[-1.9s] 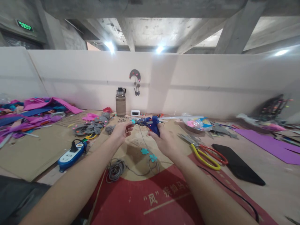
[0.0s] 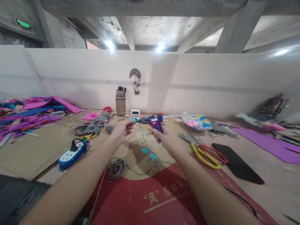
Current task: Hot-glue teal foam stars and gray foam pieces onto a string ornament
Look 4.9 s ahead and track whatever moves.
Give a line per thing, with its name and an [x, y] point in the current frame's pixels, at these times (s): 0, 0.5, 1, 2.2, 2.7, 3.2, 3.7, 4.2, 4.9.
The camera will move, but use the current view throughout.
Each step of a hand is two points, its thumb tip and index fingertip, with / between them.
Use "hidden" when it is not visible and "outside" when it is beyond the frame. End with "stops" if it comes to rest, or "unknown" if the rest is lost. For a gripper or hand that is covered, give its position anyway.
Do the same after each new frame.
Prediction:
blue hot glue gun: [156, 122] [152, 124] [161, 122] [156, 134] [154, 134] [151, 133] stops
teal and gray foam star: [134, 120] [133, 120] [132, 119] [136, 122] [144, 126] stops
left hand: [132, 120]/[132, 121] [132, 120]/[132, 121] [132, 120]/[131, 120] [137, 122]/[134, 123] [144, 126]/[141, 126] [144, 128]/[141, 128] [145, 128]/[141, 126] [145, 129]/[143, 127] [146, 131]/[143, 127]
right hand: [154, 129]/[153, 129] [151, 132]/[151, 126] [157, 126]/[158, 126] [158, 133]/[160, 133] [147, 131]/[149, 125] [151, 128]/[151, 130] [154, 126]/[153, 129] [150, 129]/[151, 127] [152, 127]/[150, 133]

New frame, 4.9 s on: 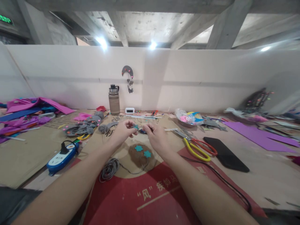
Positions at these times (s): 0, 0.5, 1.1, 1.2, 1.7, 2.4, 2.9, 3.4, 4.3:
teal and gray foam star: [136, 126] [138, 127] [137, 127] [137, 127] [141, 130] stops
left hand: [139, 129]/[136, 126] [140, 129]/[138, 127] [138, 128]/[136, 127] [139, 129]/[136, 128] [143, 133]/[140, 130] [145, 134]/[145, 134] [146, 134]/[146, 134] [144, 133]/[144, 133] [142, 130]/[141, 129]
right hand: [145, 125]/[143, 131] [144, 125]/[145, 137] [145, 127]/[144, 129] [146, 126]/[145, 130] [144, 125]/[146, 133] [143, 125]/[147, 136] [144, 125]/[147, 137] [145, 125]/[146, 136] [143, 129]/[142, 130]

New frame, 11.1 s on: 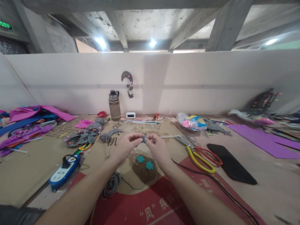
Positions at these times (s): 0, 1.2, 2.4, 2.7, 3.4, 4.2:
teal and gray foam star: [143, 138] [143, 141] [143, 141] [142, 142] [138, 139] [116, 123]
left hand: [143, 139]/[144, 136] [144, 140]/[145, 138] [137, 138]/[140, 136] [135, 135]/[140, 137] [137, 136]/[137, 139] [115, 122]/[115, 123]
right hand: [145, 138]/[146, 140] [144, 139]/[145, 141] [144, 139]/[146, 142] [143, 140]/[145, 143] [141, 143]/[142, 139] [138, 149]/[135, 154]

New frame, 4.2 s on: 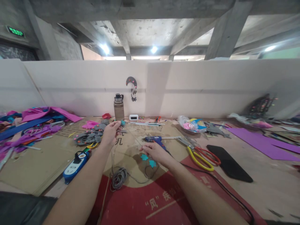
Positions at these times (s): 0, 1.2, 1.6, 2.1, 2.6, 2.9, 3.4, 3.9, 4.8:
blue hot glue gun: [156, 141] [156, 139] [154, 127] [151, 130] [150, 132] [150, 132] [150, 132] [150, 133] [155, 138]
teal and gray foam star: [123, 123] [131, 127] [131, 127] stops
left hand: [122, 122]/[121, 123] [129, 126]/[129, 128] [130, 126]/[130, 128] [132, 127]/[132, 129] stops
right hand: [142, 147]/[140, 152] [159, 144]/[159, 143] [155, 134]/[156, 131] [150, 138]/[148, 136] [149, 138]/[148, 138] [149, 139]/[148, 136] [149, 139]/[148, 135] [150, 139]/[149, 136] [155, 141]/[156, 143]

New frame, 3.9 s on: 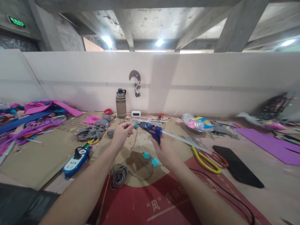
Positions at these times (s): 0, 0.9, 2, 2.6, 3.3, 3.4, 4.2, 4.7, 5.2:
blue hot glue gun: [154, 131] [159, 136] [164, 141] hidden hidden hidden hidden hidden hidden
teal and gray foam star: [136, 126] [135, 125] [142, 129] [145, 132] [146, 133] stops
left hand: [135, 124]/[135, 126] [134, 124]/[134, 126] [140, 128]/[141, 128] [144, 130]/[144, 131] [145, 131]/[145, 133] stops
right hand: [153, 137]/[152, 134] [158, 139]/[159, 141] [142, 134]/[148, 125] [149, 130]/[149, 131] [150, 131]/[148, 130] [150, 131]/[147, 131] [151, 132]/[151, 134] stops

